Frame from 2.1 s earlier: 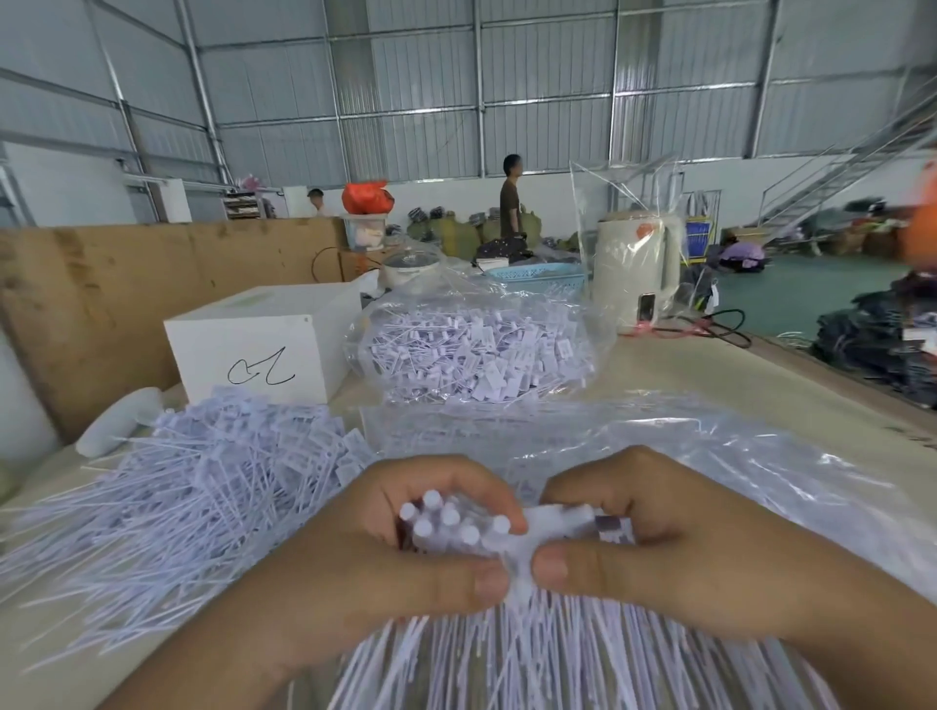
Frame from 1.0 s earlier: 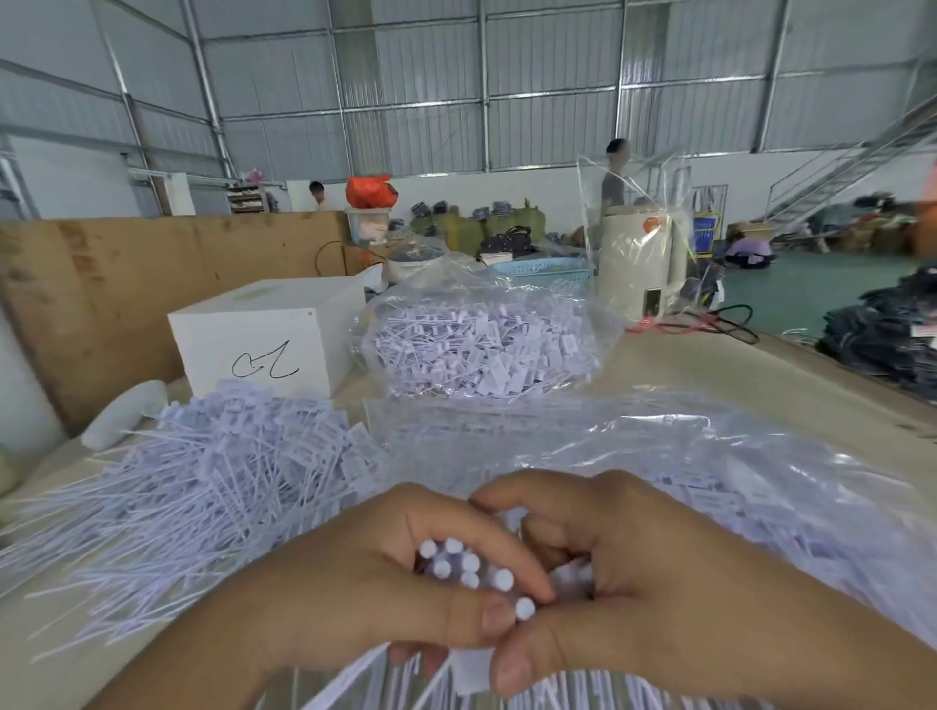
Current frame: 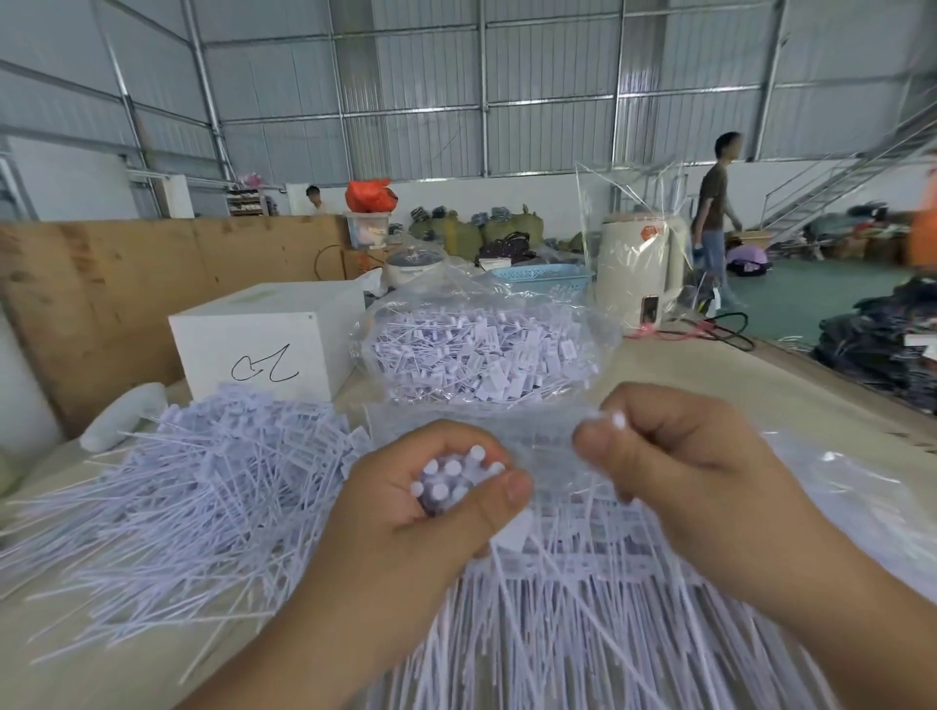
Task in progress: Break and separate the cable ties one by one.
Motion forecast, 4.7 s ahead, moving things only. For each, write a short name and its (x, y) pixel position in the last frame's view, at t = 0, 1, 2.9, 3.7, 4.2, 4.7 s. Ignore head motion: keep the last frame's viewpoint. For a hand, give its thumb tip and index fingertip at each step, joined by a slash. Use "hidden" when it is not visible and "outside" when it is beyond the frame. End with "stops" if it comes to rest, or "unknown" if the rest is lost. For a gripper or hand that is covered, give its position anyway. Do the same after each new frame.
bunch of white cable ties: (457, 483) (454, 492) (455, 510) (442, 460) (452, 470) (476, 482)
row of white cable ties: (612, 423) (556, 490) (533, 513) (520, 493) (537, 502) (538, 509)
left hand: (553, 515)/(520, 494) (515, 522)/(522, 504) (510, 553)/(505, 489) (489, 487)/(489, 439) (507, 495)/(504, 451) (509, 516)/(525, 476)
right hand: (568, 432)/(604, 465) (515, 525)/(553, 528) (490, 586)/(481, 494) (491, 497)/(534, 543) (484, 526)/(480, 553) (479, 540)/(484, 468)

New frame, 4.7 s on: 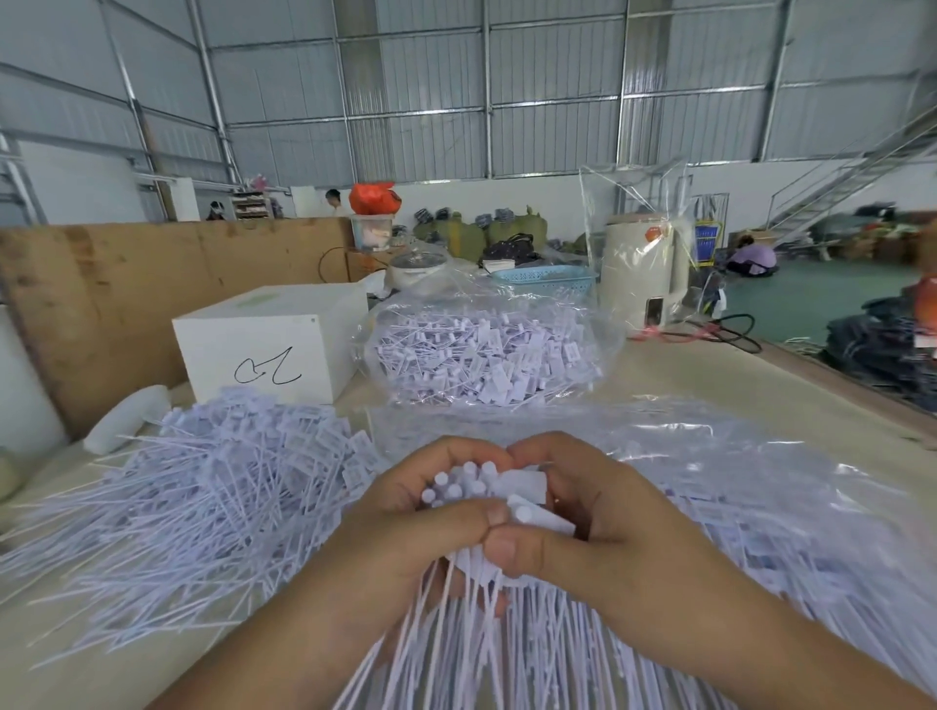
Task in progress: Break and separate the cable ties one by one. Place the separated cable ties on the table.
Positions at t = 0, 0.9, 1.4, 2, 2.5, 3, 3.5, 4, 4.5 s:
bunch of white cable ties: (474, 490) (469, 458) hidden hidden (347, 431) (363, 443) stops
left hand: (509, 523)/(526, 483) (493, 510)/(495, 428) unknown
right hand: (479, 549)/(484, 474) (467, 531)/(477, 474) unknown

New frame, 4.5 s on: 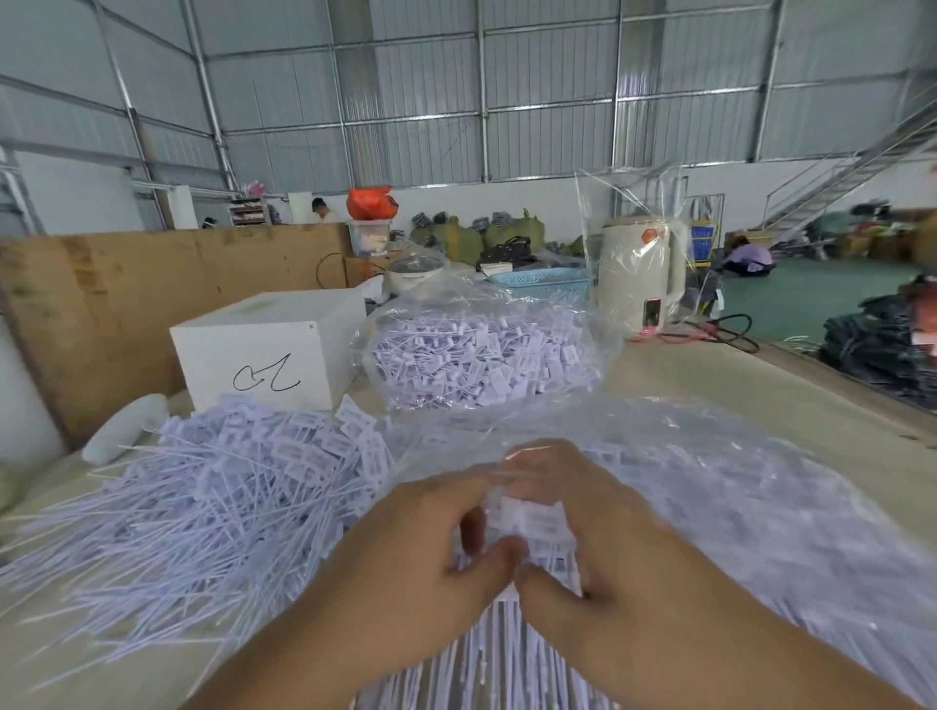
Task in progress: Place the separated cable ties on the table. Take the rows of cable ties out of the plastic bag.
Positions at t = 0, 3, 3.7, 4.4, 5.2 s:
row of white cable ties: (530, 521) hidden (524, 486) (567, 521) (549, 490)
bunch of white cable ties: hidden hidden hidden (484, 526) (466, 504)

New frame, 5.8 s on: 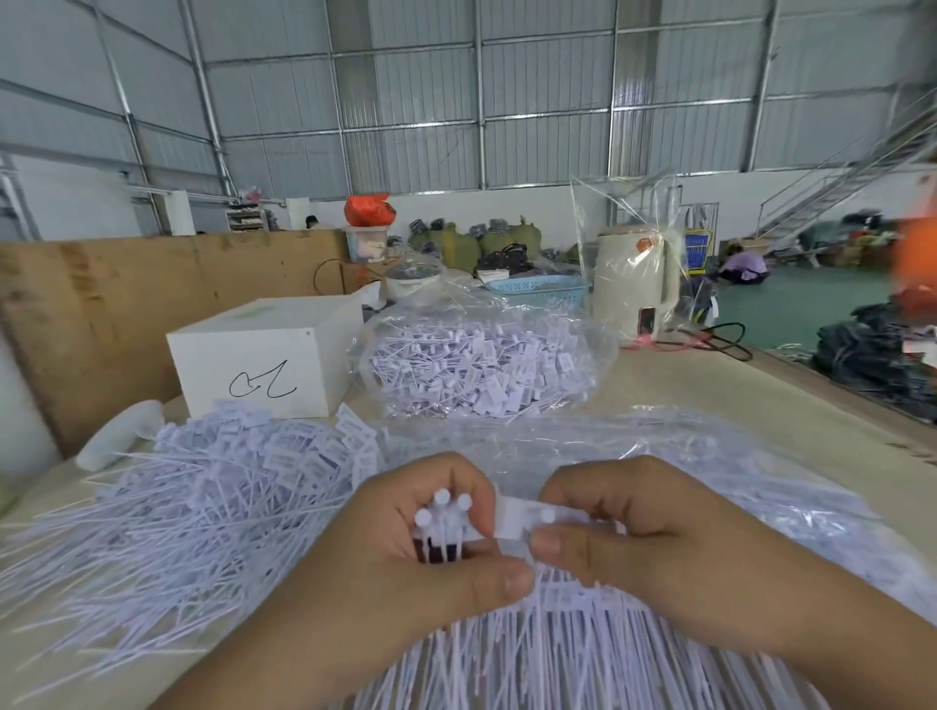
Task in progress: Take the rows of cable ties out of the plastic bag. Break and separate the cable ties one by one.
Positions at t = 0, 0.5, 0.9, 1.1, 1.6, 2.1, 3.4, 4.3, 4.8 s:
row of white cable ties: (542, 517) (550, 506) (551, 526) (543, 503) (556, 525) (531, 506) (603, 380) (549, 478) (564, 516)
bunch of white cable ties: (444, 518) (463, 506) (445, 520) (426, 502) (454, 533) (412, 495) (374, 461) (449, 507) (465, 521)
left hand: (533, 588)/(487, 553) (547, 544)/(548, 479) (541, 602)/(500, 552) (509, 550)/(470, 536) (528, 574)/(562, 492) (501, 524)/(468, 521) (477, 450)/(446, 443) (530, 532)/(513, 510) (551, 580)/(540, 533)
right hand: (520, 537)/(561, 561) (525, 548)/(498, 457) (528, 552)/(549, 579) (525, 525)/(592, 572) (521, 578)/(505, 494) (533, 517)/(588, 566) (610, 400)/(621, 480) (525, 498)/(563, 527) (527, 557)/(507, 437)

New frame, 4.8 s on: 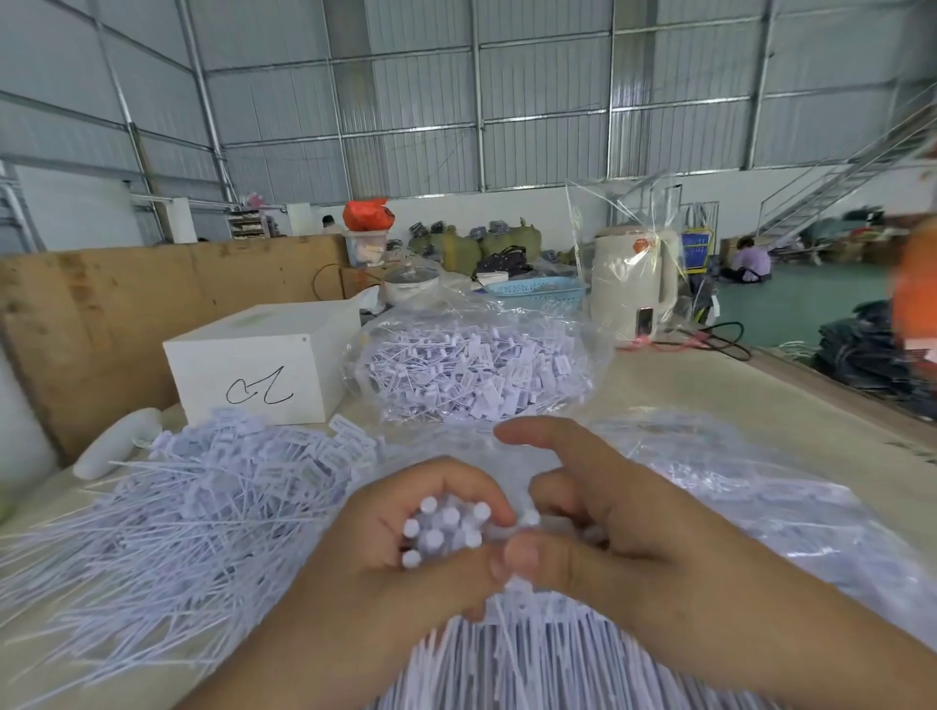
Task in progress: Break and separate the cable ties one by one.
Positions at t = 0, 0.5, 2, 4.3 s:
bunch of white cable ties: (445, 530) (440, 555) (433, 532) hidden
left hand: (530, 589)/(521, 541) (484, 632)/(512, 590) (517, 581)/(484, 551) unknown
right hand: (507, 565)/(489, 444) (496, 575)/(539, 577) (499, 558)/(544, 591) unknown

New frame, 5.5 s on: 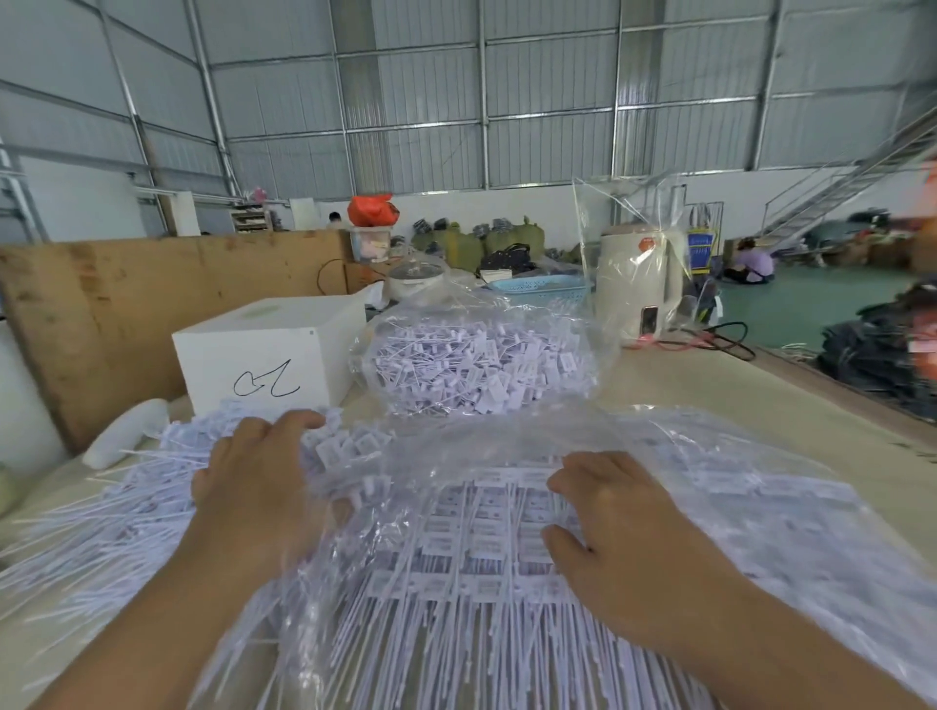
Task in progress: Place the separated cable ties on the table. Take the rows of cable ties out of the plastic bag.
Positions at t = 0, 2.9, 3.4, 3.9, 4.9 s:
row of white cable ties: hidden (468, 461) (494, 457) (573, 548) (533, 510)
right hand: (537, 506)/(543, 486) (495, 537)/(510, 521) (529, 510)/(564, 524) (619, 593)/(556, 566) (520, 527)/(502, 501)

